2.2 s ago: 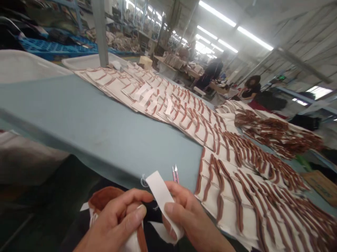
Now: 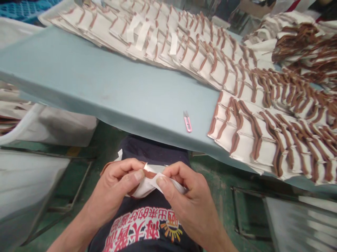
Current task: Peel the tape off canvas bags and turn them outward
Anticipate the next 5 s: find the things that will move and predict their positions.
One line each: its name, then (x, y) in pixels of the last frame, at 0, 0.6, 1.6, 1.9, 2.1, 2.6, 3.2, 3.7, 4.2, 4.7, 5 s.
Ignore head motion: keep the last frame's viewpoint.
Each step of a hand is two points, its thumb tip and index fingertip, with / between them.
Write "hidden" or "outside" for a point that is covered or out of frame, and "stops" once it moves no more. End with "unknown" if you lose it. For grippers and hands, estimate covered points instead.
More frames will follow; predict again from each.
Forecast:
cream canvas bag with brown lining: (138, 181) (131, 177) (145, 166) (143, 166) (143, 168) (141, 181) (142, 188) (149, 180) (152, 184) (151, 190) (147, 195)
white tape strip: (161, 178) (155, 174) (167, 170) (162, 173) (158, 176) (160, 201) (148, 225) (155, 214) (152, 208) (155, 221) (150, 232)
left hand: (146, 169)/(149, 179) (144, 168)/(143, 185) (159, 167)/(160, 176) (149, 171)/(155, 179) (148, 174)/(155, 185) (146, 180)/(147, 192) (137, 181)/(139, 195) (138, 179)/(149, 187) (137, 183)/(148, 186) (143, 195)/(138, 208) (140, 201)/(122, 215)
right hand: (159, 179)/(163, 191) (152, 174)/(156, 182) (160, 165)/(166, 174) (158, 171)/(163, 177) (157, 176)/(161, 177) (147, 176)/(153, 177) (131, 188)/(146, 179) (140, 192)/(160, 185) (149, 182)/(162, 191) (157, 196)/(163, 204) (153, 203)/(159, 210)

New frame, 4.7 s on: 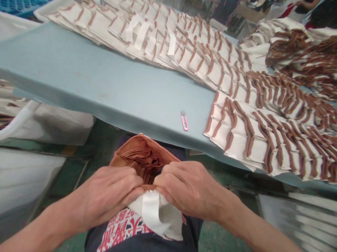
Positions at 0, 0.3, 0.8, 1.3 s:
cream canvas bag with brown lining: (149, 183) (145, 188) (154, 187) (156, 180)
white tape strip: (152, 212) (148, 222) (153, 217) (156, 198)
left hand: (142, 188)/(136, 201) (138, 194)/(121, 208) (162, 196)/(132, 203) (148, 176)/(128, 188)
right hand: (154, 188)/(160, 197) (151, 194)/(156, 203) (148, 193)/(158, 193) (149, 173)/(158, 175)

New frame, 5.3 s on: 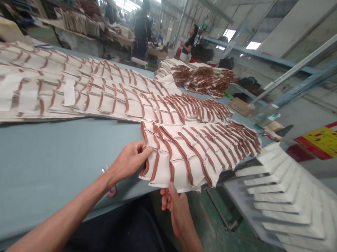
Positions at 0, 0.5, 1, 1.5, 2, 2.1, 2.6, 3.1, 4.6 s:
cream canvas bag with brown lining: (153, 154) outside hidden hidden hidden hidden hidden hidden hidden
right hand: (169, 181)/(163, 191) (162, 175)/(163, 185) unknown

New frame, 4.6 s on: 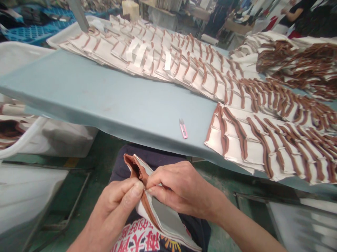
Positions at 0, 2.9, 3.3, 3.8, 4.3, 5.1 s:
cream canvas bag with brown lining: (155, 204) (143, 165) (142, 193) (153, 199) (147, 194) (148, 183)
white tape strip: (168, 59) (152, 143) (156, 176) (155, 179) (158, 175) (162, 180)
left hand: (142, 181)/(128, 214) (147, 145)/(159, 143) (153, 168)/(148, 185) (168, 184)/(168, 202) (155, 185)/(146, 195) (153, 173)/(154, 185)
right hand: (145, 189)/(147, 195) (166, 162)/(142, 151) (173, 198)/(165, 199) (154, 176)/(154, 181) (159, 165)/(157, 174) (160, 174)/(158, 180)

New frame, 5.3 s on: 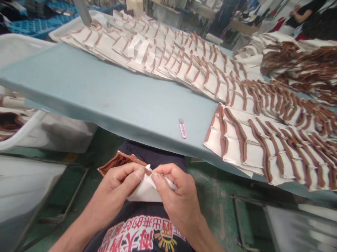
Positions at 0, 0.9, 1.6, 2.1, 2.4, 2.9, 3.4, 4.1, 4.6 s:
cream canvas bag with brown lining: (140, 181) (132, 178) (131, 179) (131, 176) (131, 176) (131, 177) (134, 183) (136, 203) (133, 225)
white tape strip: (157, 177) (151, 172) (150, 171) (149, 170) (150, 171) (147, 173) (143, 183) (152, 208) (139, 225)
left hand: (146, 170)/(144, 187) (141, 164)/(142, 181) (139, 164)/(140, 180) (142, 171)/(144, 178) (140, 170)/(144, 179) (137, 174)/(143, 181) (138, 176)/(142, 183) (155, 194)/(140, 206) (135, 192)/(122, 205)
right hand: (153, 175)/(151, 181) (146, 166)/(145, 171) (145, 165)/(142, 169) (147, 165)/(143, 169) (145, 166)/(143, 170) (140, 168)/(140, 174) (132, 167)/(136, 170) (131, 171)/(136, 174) (117, 207)/(125, 171)

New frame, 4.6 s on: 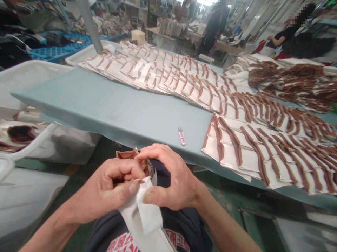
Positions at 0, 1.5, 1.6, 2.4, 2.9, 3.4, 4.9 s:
cream canvas bag with brown lining: (145, 209) (153, 187) (154, 190) (151, 197) (149, 188) (143, 180) (146, 184)
white tape strip: (149, 209) (157, 194) (158, 197) (151, 200) (148, 189) (147, 173) (166, 204)
right hand: (135, 188)/(137, 167) (147, 181)/(162, 186) (150, 181)/(162, 189) (145, 179)/(151, 182) (144, 168)/(148, 173) (150, 173)/(159, 182) (147, 230)/(157, 209)

